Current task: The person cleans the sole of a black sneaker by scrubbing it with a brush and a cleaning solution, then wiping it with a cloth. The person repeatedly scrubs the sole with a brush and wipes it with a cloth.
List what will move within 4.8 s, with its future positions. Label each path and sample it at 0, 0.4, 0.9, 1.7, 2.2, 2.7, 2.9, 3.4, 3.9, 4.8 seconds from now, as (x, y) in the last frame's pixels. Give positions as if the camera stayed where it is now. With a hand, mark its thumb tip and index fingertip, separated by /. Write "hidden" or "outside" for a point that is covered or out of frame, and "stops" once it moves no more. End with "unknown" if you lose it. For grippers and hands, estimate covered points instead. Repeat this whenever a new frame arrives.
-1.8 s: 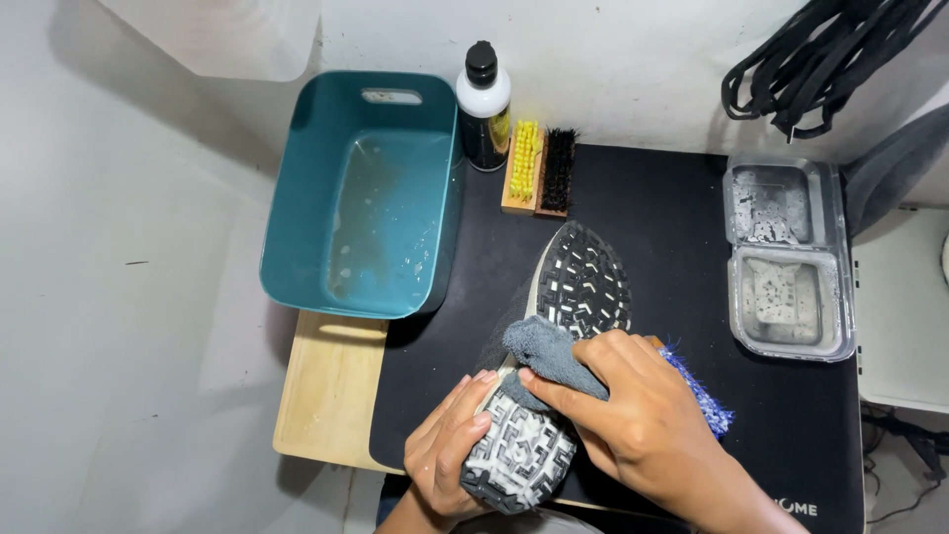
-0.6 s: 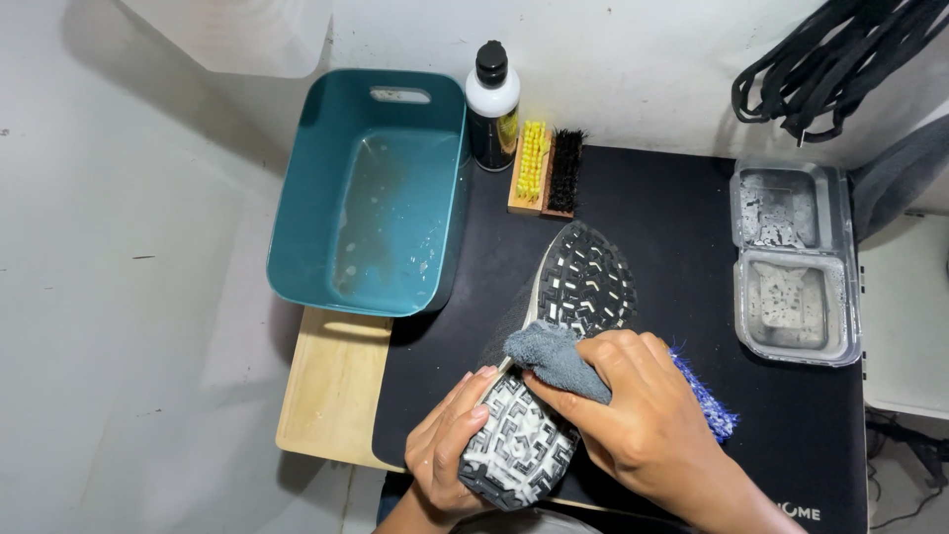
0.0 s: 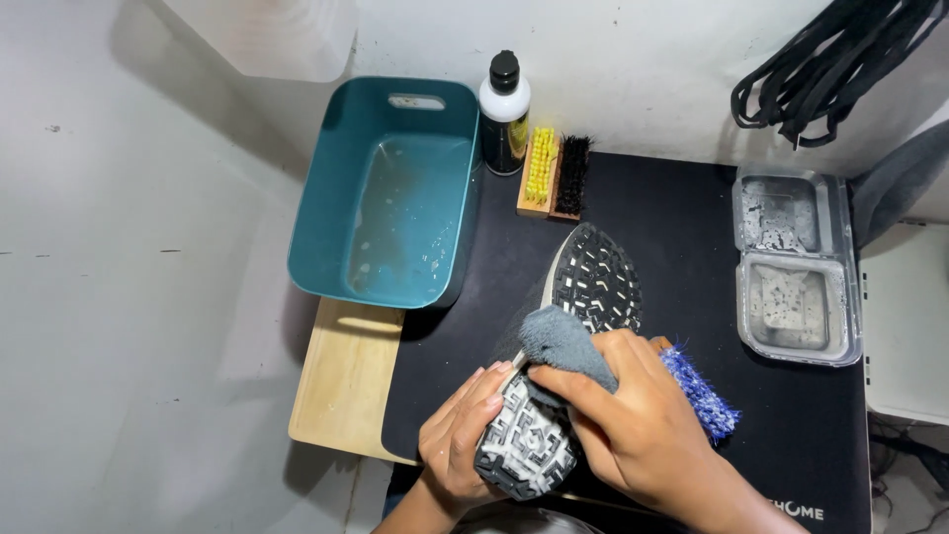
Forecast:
grey and yellow cloth: (565, 349) (550, 372) (548, 375) (536, 385) (509, 425) (578, 415) (565, 371) (605, 376) (581, 391) (642, 303)
left hand: (519, 477)/(496, 397) (517, 491)/(496, 390) (515, 487)/(498, 386) (501, 442)/(484, 377) (504, 451)/(496, 380) (515, 443)/(472, 367) (517, 439)/(475, 367) (506, 440)/(482, 370) (522, 448)/(489, 373) (533, 489)/(506, 390)
right hand: (569, 396)/(538, 372) (564, 414)/(532, 403) (560, 417)/(537, 403) (512, 423)/(503, 391) (512, 468)/(483, 430) (566, 456)/(550, 413) (566, 405)/(546, 367) (584, 397)/(579, 374) (584, 435)/(557, 416) (620, 343)/(637, 347)

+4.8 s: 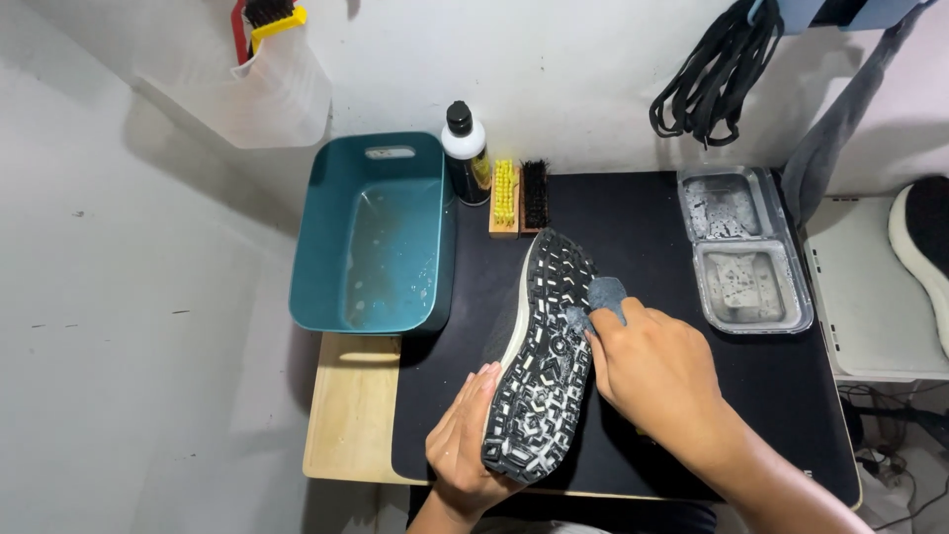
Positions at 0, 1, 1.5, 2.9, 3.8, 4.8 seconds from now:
grey and yellow cloth: (605, 300) (588, 314) (580, 322) (565, 311) (549, 361) (550, 374)
left hand: (523, 467)/(491, 387) (508, 441)/(477, 378) (512, 429)/(482, 373) (508, 403)/(477, 363) (511, 403)/(478, 362) (513, 418)/(489, 370)
right hand: (592, 338)/(608, 340) (612, 357)/(591, 355) (597, 367)/(580, 354) (599, 348)/(544, 316) (569, 374)/(533, 380) (573, 383)/(541, 399)

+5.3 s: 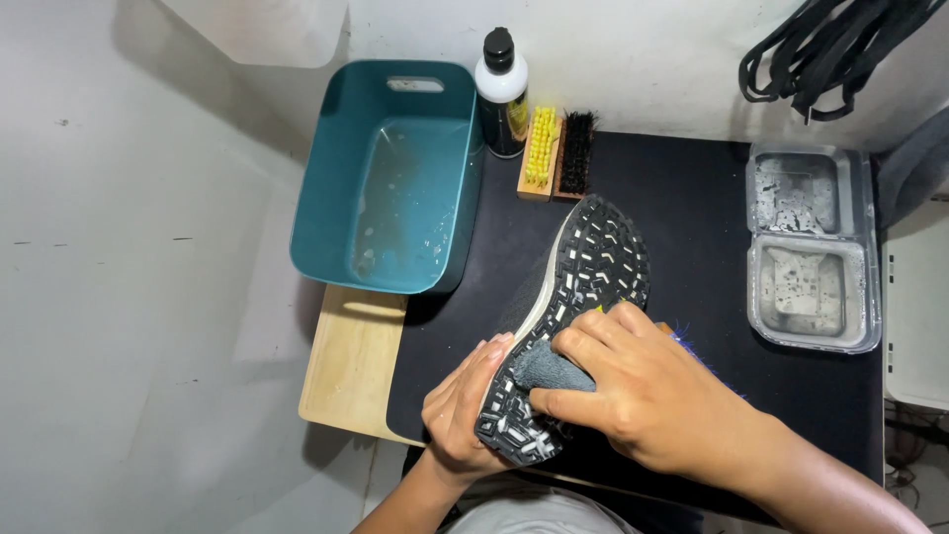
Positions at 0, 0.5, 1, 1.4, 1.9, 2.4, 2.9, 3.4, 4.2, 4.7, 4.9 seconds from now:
grey and yellow cloth: (552, 369) (536, 389) (532, 401) (518, 424) (527, 426) (546, 347) (558, 385) (567, 368) (545, 384) (670, 276) (679, 265)
left hand: (514, 410)/(493, 351) (505, 407)/(484, 352) (499, 411)/(478, 347) (495, 414)/(484, 353) (497, 409)/(484, 350) (503, 396)/(470, 340) (509, 397)/(472, 339) (524, 408)/(473, 339) (508, 405)/(479, 345) (514, 418)/(470, 351) (503, 421)/(461, 353)
right hand: (568, 397)/(535, 396) (546, 417)/(521, 407) (538, 433)/(512, 425) (521, 463)/(512, 460) (539, 474)/(522, 456) (566, 380)/(537, 354) (574, 412)/(542, 412) (602, 391)/(554, 391) (568, 408)/(536, 414) (664, 244)/(663, 192) (678, 222)/(670, 189)

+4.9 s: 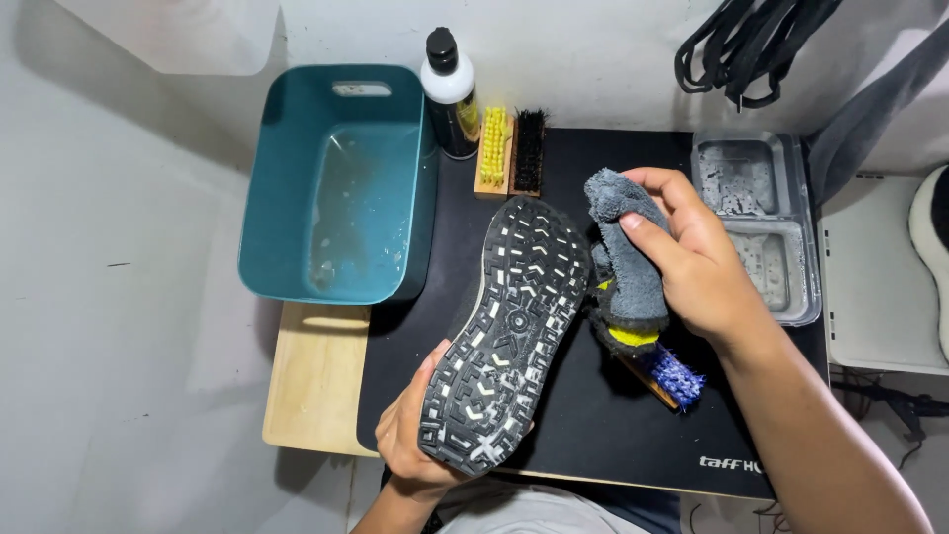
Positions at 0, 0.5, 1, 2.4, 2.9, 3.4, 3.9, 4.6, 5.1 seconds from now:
black sneaker with white midsole: (506, 334) (513, 343) (526, 349) (509, 341) (507, 343) (498, 341) (508, 333) (517, 331) (520, 328)
grey and yellow cloth: (630, 260) (607, 279) (600, 290) (696, 363) (726, 270) (604, 254) (600, 301) (611, 304) (583, 293)
blue-bristled wooden brush: (669, 378) (669, 378) (669, 378) (648, 330) (589, 171) stops
left hand: (467, 428)/(421, 363) (540, 475)/(459, 364) (546, 335)/(490, 241) (508, 298)/(493, 233) (509, 306)/(486, 239) (494, 303)/(477, 236) (506, 293)/(489, 228) (514, 293)/(492, 224) (518, 296)/(494, 224)
right hand: (626, 219)/(617, 187) (595, 235)/(583, 213) (587, 249)/(579, 223) (667, 354)/(690, 337) (602, 198)/(629, 193) (581, 221)/(583, 214) (574, 297)/(565, 287) (588, 300)/(592, 299) (573, 298)/(578, 288)

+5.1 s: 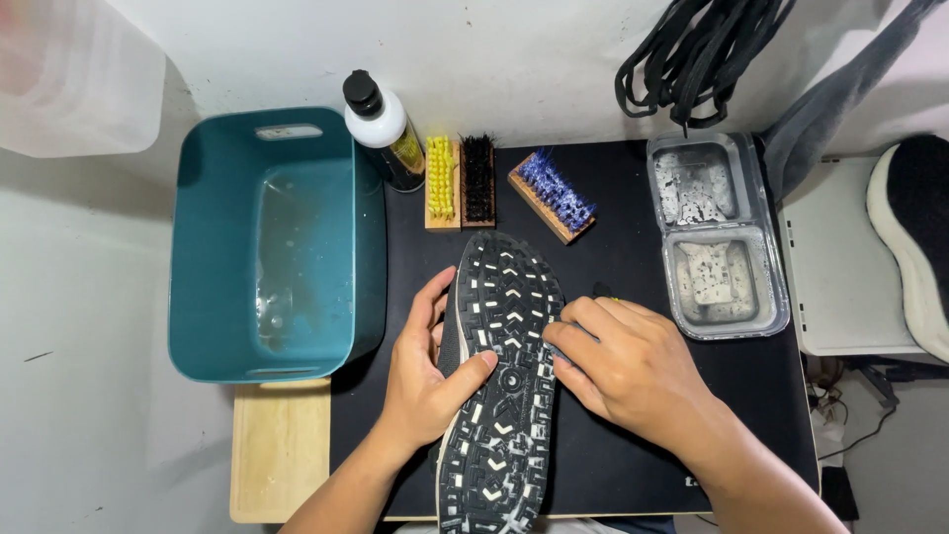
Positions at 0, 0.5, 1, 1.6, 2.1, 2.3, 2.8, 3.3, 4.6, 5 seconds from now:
grey and yellow cloth: (560, 343) (563, 339) (564, 337) (550, 335) (550, 351) (525, 362) (550, 349) (542, 342) (566, 352) (560, 365)
left hand: (492, 355)/(458, 272) (492, 356)/(458, 273) (494, 356)/(460, 272) (493, 356)/(459, 273) (479, 338)/(460, 274) (481, 338)/(460, 277) (491, 346)/(462, 280) stops
right hand: (551, 348)/(555, 338) (546, 362)/(541, 347) (551, 352)/(542, 346) (553, 346)/(539, 340) (543, 357)/(543, 345) (532, 365)/(513, 346) (562, 370)/(522, 356) (551, 357)/(518, 352) (551, 355)/(541, 334) (550, 365)/(535, 350)

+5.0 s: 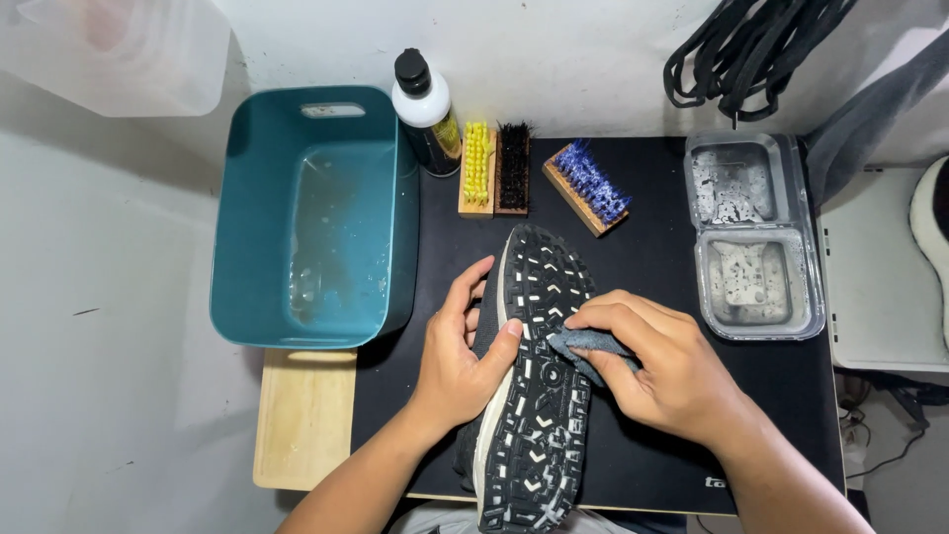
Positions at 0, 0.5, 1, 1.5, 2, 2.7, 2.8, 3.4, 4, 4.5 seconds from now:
black sneaker with white midsole: (529, 380) (524, 378) (557, 430) stops
grey and yellow cloth: (590, 347) (621, 368) (537, 336) (174, 330) (157, 208) (191, 175) (183, 182) (136, 220) (204, 152) (215, 153)
left hand: (518, 325)/(495, 266) (515, 329)/(492, 270) (483, 459)/(460, 320) (70, 362)/(100, 281) (187, 201)/(153, 248) (201, 188)/(185, 219) (183, 181)/(169, 219) (110, 231)/(107, 267) (214, 151)/(208, 195) (217, 174)/(204, 211)
right hand: (579, 346)/(566, 331) (605, 314)/(595, 296) (612, 256)/(618, 220) (196, 434)/(186, 326) (194, 311)/(203, 286) (229, 249)/(261, 251) (235, 231)/(271, 234) (213, 275)/(247, 254) (233, 261)/(233, 260) (277, 219)/(287, 236)

